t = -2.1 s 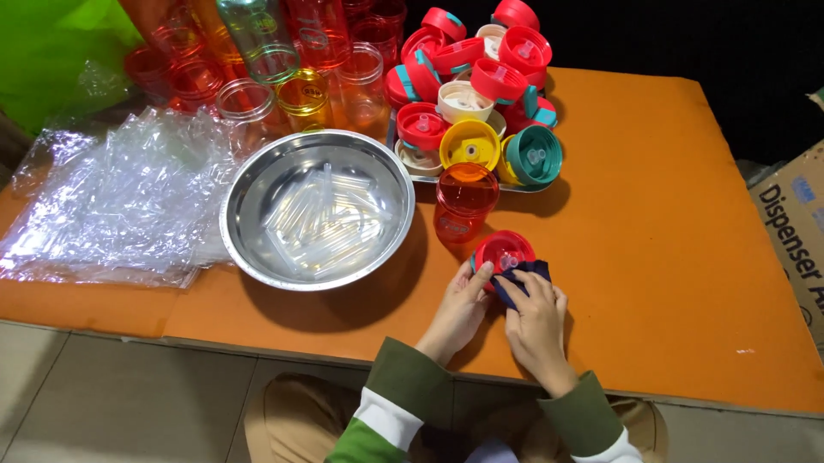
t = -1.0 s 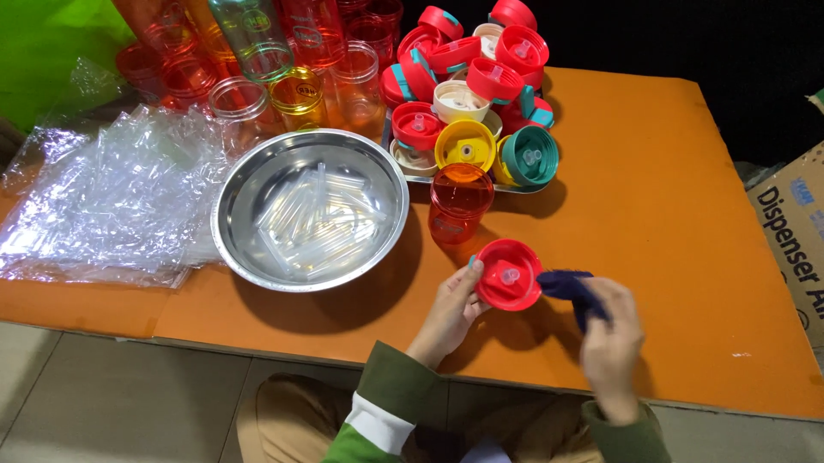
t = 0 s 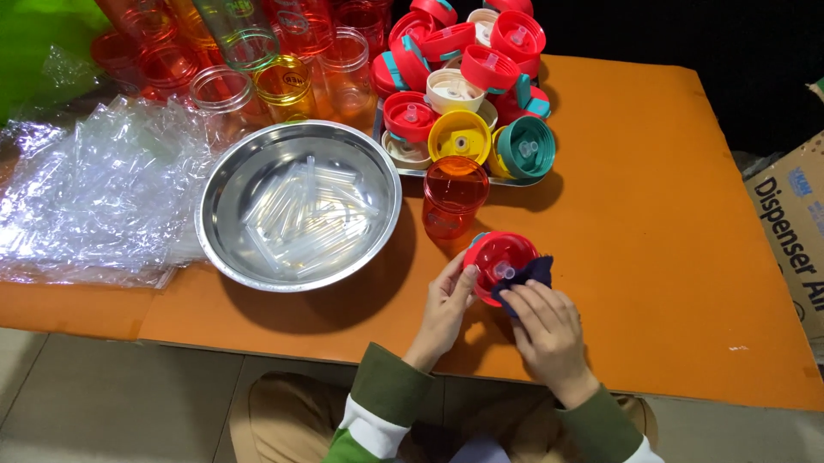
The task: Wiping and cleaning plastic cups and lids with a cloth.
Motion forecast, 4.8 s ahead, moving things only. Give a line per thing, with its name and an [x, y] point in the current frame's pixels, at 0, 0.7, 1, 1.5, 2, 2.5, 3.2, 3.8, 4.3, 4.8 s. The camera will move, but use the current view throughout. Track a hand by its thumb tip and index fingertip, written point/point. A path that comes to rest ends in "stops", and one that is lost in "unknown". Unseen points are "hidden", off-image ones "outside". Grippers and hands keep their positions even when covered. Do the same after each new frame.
red lid with teal latch: [501, 266] [506, 276] [504, 278] [505, 285] [520, 279] [510, 283] [512, 278] [517, 283] [506, 282] [510, 276]
dark blue cloth: [527, 282] [524, 291] [517, 305] [531, 303] [527, 310] [522, 315] [547, 293] [548, 293] [542, 284] [543, 295]
left hand: [472, 269]/[483, 246] [468, 262]/[492, 251] [468, 263]/[489, 257] [475, 269]/[488, 259] [501, 292]/[512, 279] [489, 286]/[507, 282] [499, 296]/[512, 273] [496, 292]/[513, 274] [474, 273]/[494, 276] [484, 283]/[499, 268]
right hand: [516, 312]/[505, 293] [507, 324]/[490, 305] [494, 323]/[485, 307] [490, 324]/[484, 312] [506, 320]/[509, 306] [495, 322]/[497, 309] [503, 319]/[503, 305] [494, 319]/[506, 313] [499, 321]/[512, 307] [500, 319]/[495, 298]

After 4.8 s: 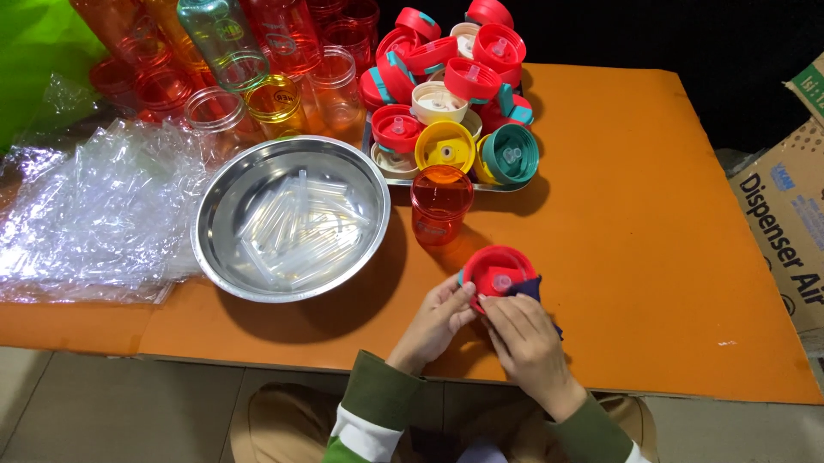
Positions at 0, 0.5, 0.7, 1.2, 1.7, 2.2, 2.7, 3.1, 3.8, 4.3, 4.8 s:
dark blue cloth: [530, 296] [538, 302] [525, 299] [529, 297] [538, 299] [532, 298] [541, 324] [539, 280] [549, 299] [506, 278] [510, 280]
left hand: [473, 287]/[488, 271] [487, 296]/[498, 271] [471, 283]/[482, 256] [478, 291]/[483, 261] [489, 300]/[499, 275] [474, 281]/[486, 263] [472, 282]/[472, 248] [481, 286]/[473, 246] [480, 290]/[476, 251] [480, 292]/[479, 258] [474, 283]/[471, 247]
right hand: [490, 322]/[484, 301] [486, 323]/[491, 311] [481, 319]/[479, 304] [487, 319]/[489, 308] [516, 328]/[499, 312] [525, 320]/[500, 309] [528, 314]/[522, 296] [509, 292]/[507, 278] [561, 280]/[558, 267] [505, 309]/[484, 281] [482, 306]/[469, 290]

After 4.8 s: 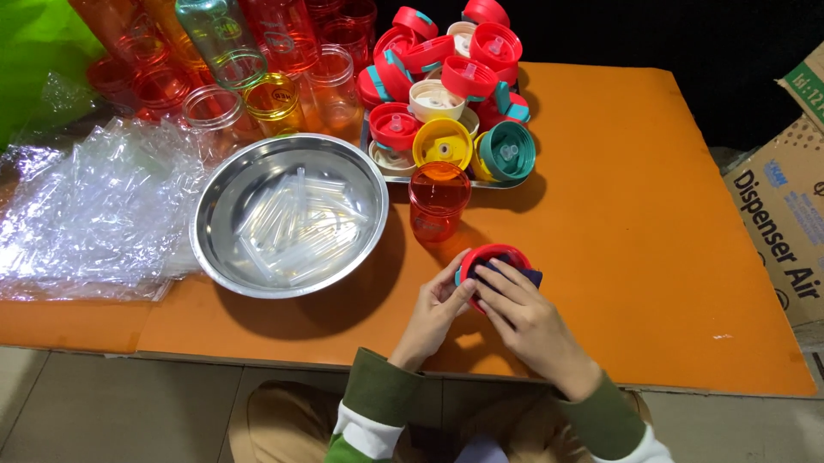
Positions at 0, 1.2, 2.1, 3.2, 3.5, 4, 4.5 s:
red lid with teal latch: [494, 275] [489, 265] [481, 262] [496, 225] stops
dark blue cloth: [507, 274] [505, 295] [518, 304] [570, 222] [557, 221] [556, 222] [579, 229]
left hand: [471, 277]/[468, 242] [465, 276]/[462, 244] [469, 279]/[454, 240] [513, 267]/[515, 232] [514, 275]/[514, 251] [373, 196]/[359, 172] [350, 229]/[346, 218]
right hand: [480, 300]/[466, 284] [499, 313]/[472, 292] [520, 306]/[505, 277] [616, 214]/[606, 234] [571, 218]/[579, 216] [558, 238]/[575, 215] [590, 242]/[598, 223]

